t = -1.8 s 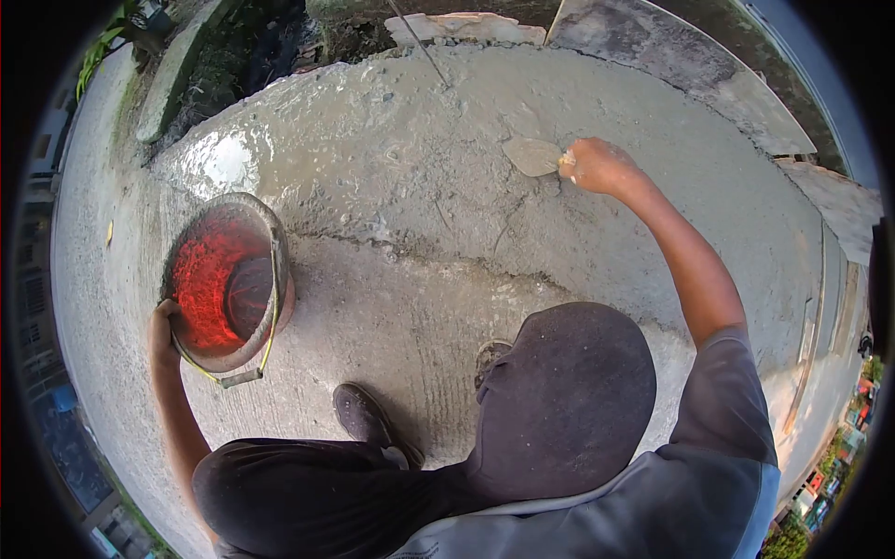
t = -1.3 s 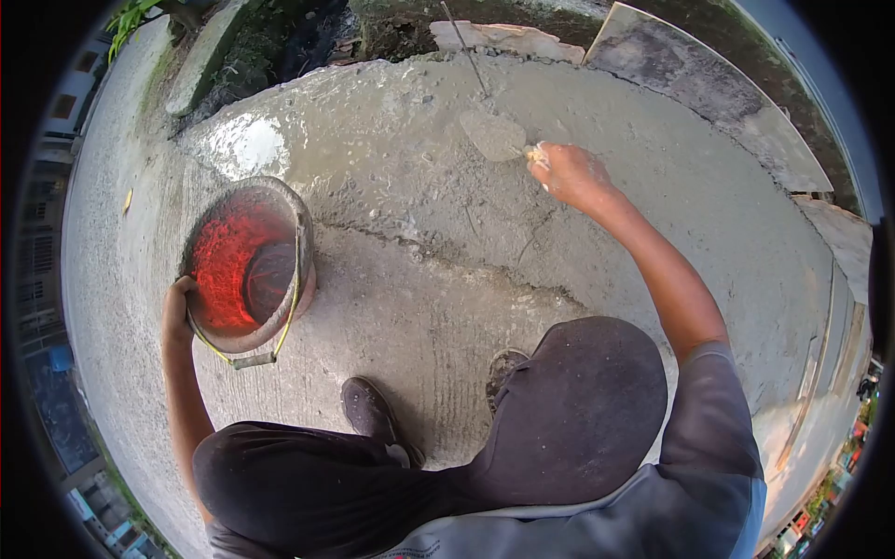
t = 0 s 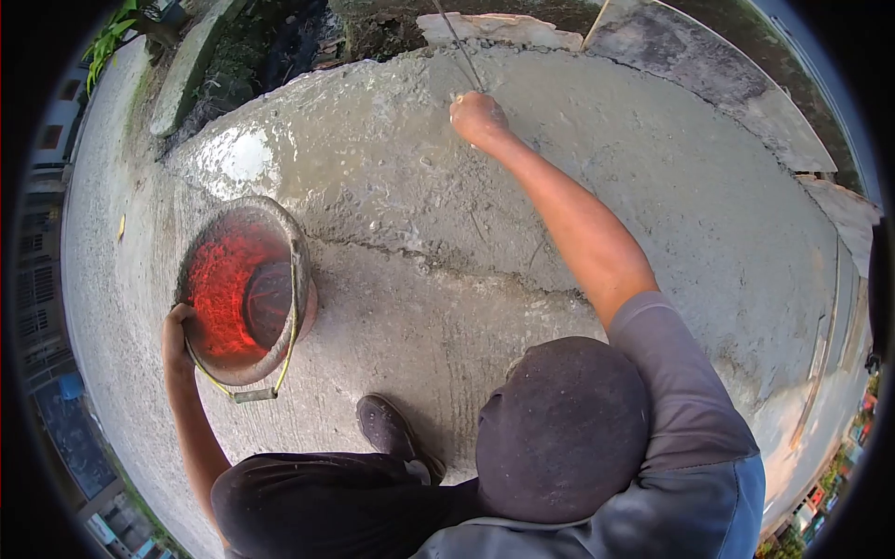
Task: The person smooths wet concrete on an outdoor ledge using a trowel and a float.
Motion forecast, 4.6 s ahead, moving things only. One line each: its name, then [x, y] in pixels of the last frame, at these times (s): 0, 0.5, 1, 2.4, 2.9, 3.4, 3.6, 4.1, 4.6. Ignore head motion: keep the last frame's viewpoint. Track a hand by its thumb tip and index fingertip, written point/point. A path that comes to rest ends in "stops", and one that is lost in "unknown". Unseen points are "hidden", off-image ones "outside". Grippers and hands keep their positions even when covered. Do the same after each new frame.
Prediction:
pointed metal trowel: [453, 87] [481, 134] [458, 182] [420, 73] [388, 98] [431, 128] [457, 117] [406, 136] [438, 145]
right hand: [456, 113]/[459, 115] [506, 169]/[513, 170] [502, 193]/[512, 188] [433, 95]/[435, 97] [408, 127]/[407, 128] [455, 166]/[455, 162] [474, 152]/[477, 147] [435, 171]/[434, 149] [473, 165]/[481, 165]

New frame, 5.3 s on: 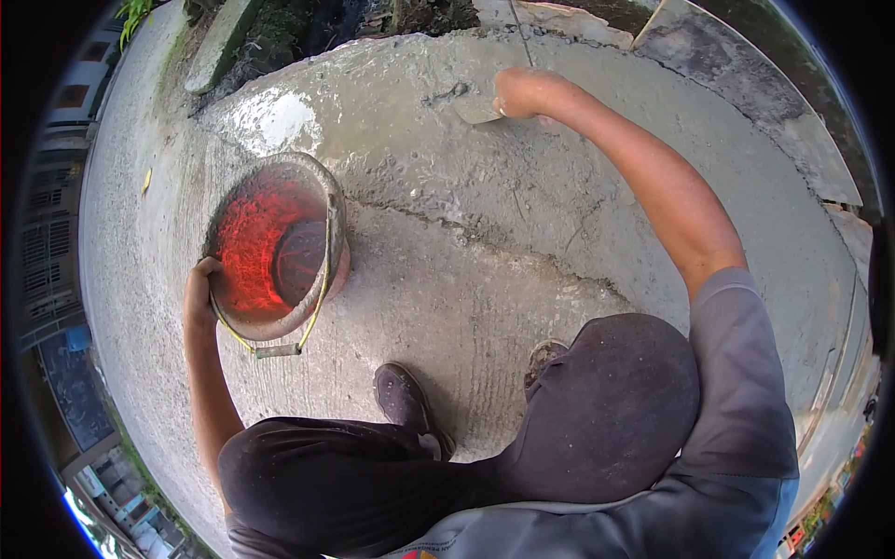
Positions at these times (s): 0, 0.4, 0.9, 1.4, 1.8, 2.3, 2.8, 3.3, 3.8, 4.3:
pointed metal trowel: [478, 109] [448, 107] [518, 101] [522, 107] [465, 93] [513, 83] [477, 63] [435, 90] [415, 162] [555, 110]
right hand: [518, 109]/[522, 109] [484, 135]/[487, 134] [545, 139]/[544, 141] [541, 143]/[539, 141] [481, 128]/[480, 127] [503, 111]/[500, 109] [482, 94]/[479, 95] [467, 107]/[462, 109] [457, 175]/[459, 174] [571, 145]/[575, 143]

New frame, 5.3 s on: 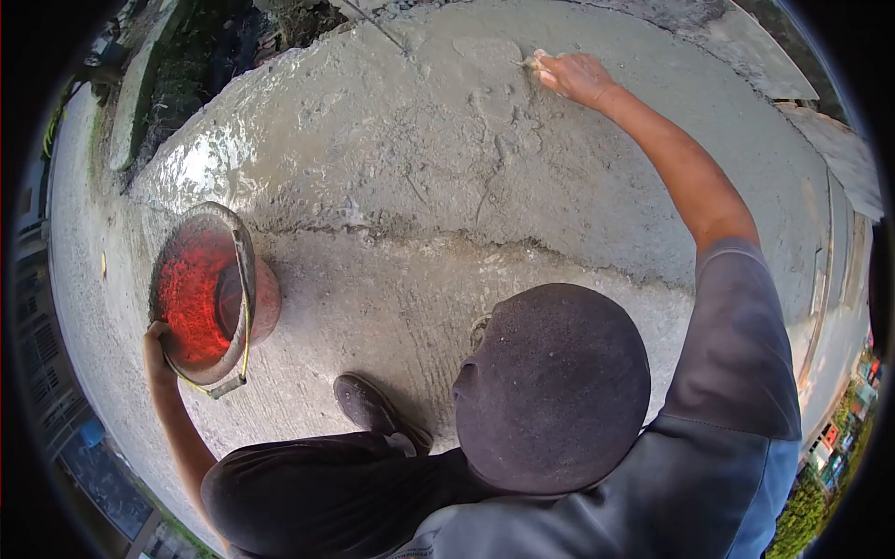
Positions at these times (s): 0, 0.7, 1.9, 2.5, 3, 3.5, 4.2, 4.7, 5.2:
pointed metal trowel: [494, 53] [551, 60] [431, 97] [405, 32] [484, 26] [583, 68] [448, 139] [327, 193] [310, 130]
right hand: [544, 74]/[544, 60] [579, 81]/[584, 72] [462, 125]/[472, 118] [440, 43]/[447, 38] [498, 47]/[509, 49] [593, 91]/[600, 93] [472, 172]/[483, 166] [364, 207]/[371, 196] [344, 141]/[353, 135]

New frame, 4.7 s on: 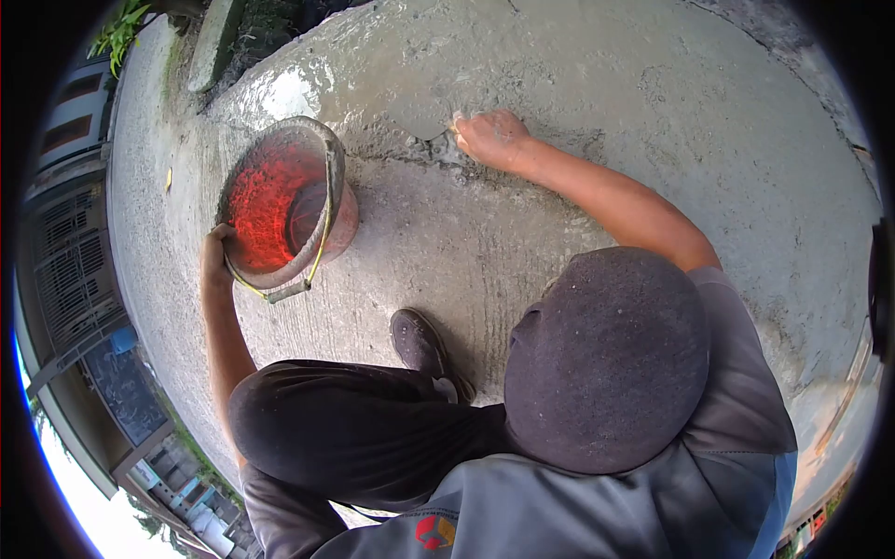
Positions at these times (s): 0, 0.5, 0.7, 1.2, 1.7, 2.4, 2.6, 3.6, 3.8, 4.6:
red bucket: [285, 205] [284, 207] [284, 208] [285, 208] [286, 209] [286, 209] [284, 208] [287, 204] [297, 201] [242, 261]
pointed metal trowel: [429, 123] [423, 66] [437, 137] [454, 179] [430, 159] [417, 141] [440, 127] [681, 98] [532, 94] [263, 238]
left hand: [231, 228]/[235, 231] [231, 227]/[237, 228] [231, 229]/[235, 230] [232, 230]/[237, 233] [233, 233]/[238, 234] [232, 230]/[236, 233] [229, 228]/[234, 229] [229, 226]/[235, 226] [232, 220]/[238, 224] [199, 299]/[205, 292]
right hand: [465, 143]/[472, 135] [452, 79]/[461, 76] [478, 134]/[483, 124] [498, 180]/[503, 168] [473, 166]/[481, 158] [455, 154]/[459, 146] [478, 144]/[484, 138] [696, 139]/[702, 133] [539, 129]/[547, 112] [660, 197]/[666, 197]

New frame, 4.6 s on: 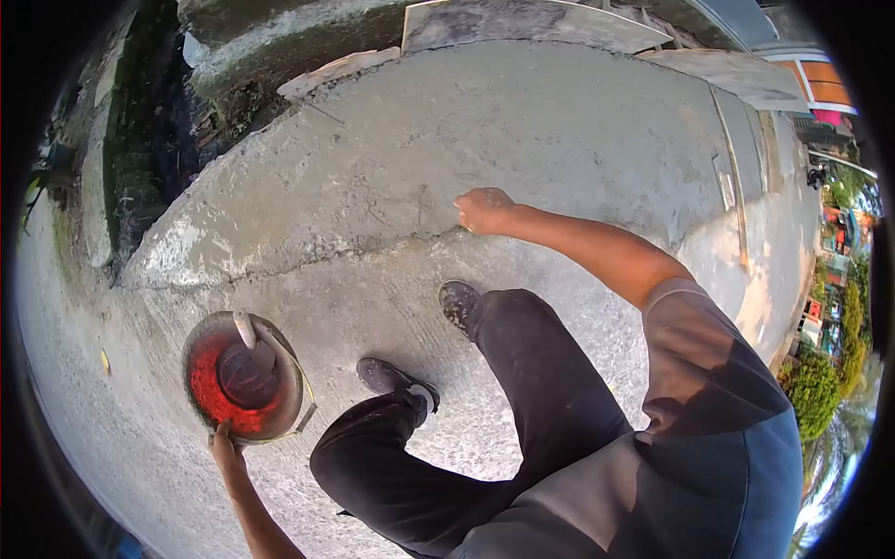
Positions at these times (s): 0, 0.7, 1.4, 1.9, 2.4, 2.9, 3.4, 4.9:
red bucket: [245, 377] [257, 525] [647, 321] [728, 224] [753, 294] [729, 334] [737, 305] [673, 305]
rectangular float with white handle: [724, 183] [724, 183] [724, 183] [724, 183] [724, 183] [724, 183] [724, 183] [682, 206]
left hand: [227, 420]/[227, 415] outside [700, 420]/[673, 380] [762, 246]/[761, 240] [778, 334]/[766, 320] [738, 367]/[735, 366] [746, 333]/[746, 332] [682, 328]/[680, 324]
right hand: [464, 218]/[469, 214] [655, 507]/[646, 512] [731, 459]/[728, 456] [709, 474]/[702, 475] [774, 370]/[773, 369] [790, 287]/[788, 289] [758, 221]/[757, 221] [691, 210]/[690, 201]

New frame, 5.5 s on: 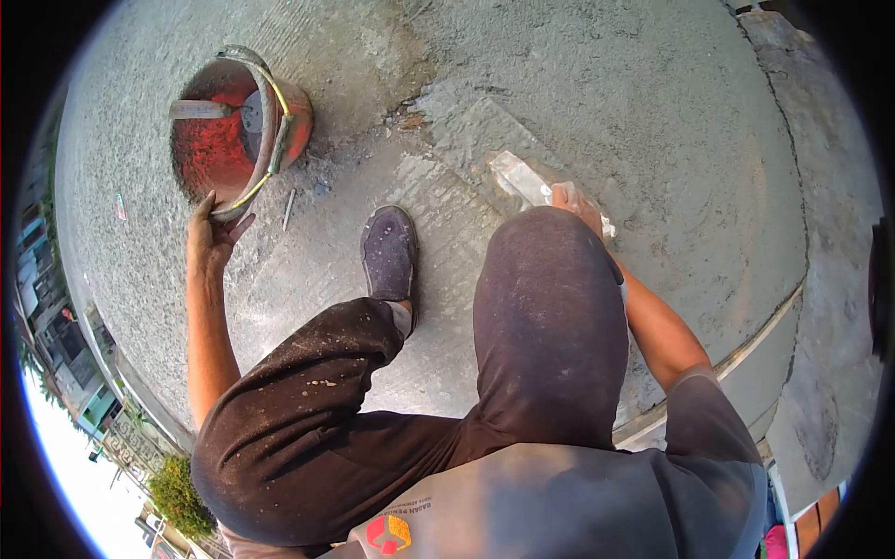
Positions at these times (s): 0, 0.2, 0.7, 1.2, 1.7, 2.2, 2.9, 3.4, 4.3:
rectangular float with white handle: [517, 173] [526, 97] [562, 59] [580, 159] [711, 296] [739, 282] [730, 218] [654, 189] [582, 91]
left hand: [215, 194]/[228, 197] [209, 192]/[222, 196] [208, 192]/[226, 194] [276, 230]/[276, 259] [268, 239]/[252, 230] [415, 360]/[398, 290] [355, 351]/[308, 312] [272, 431]/[236, 374] [193, 447]/[193, 375]
right hand: [537, 210]/[557, 193] [533, 113]/[556, 98] [563, 69]/[588, 60] [582, 182]/[604, 171] [714, 298]/[718, 314] [748, 281]/[750, 294] [738, 220]/[745, 234] [656, 205]/[676, 207] [589, 104]/[616, 98]

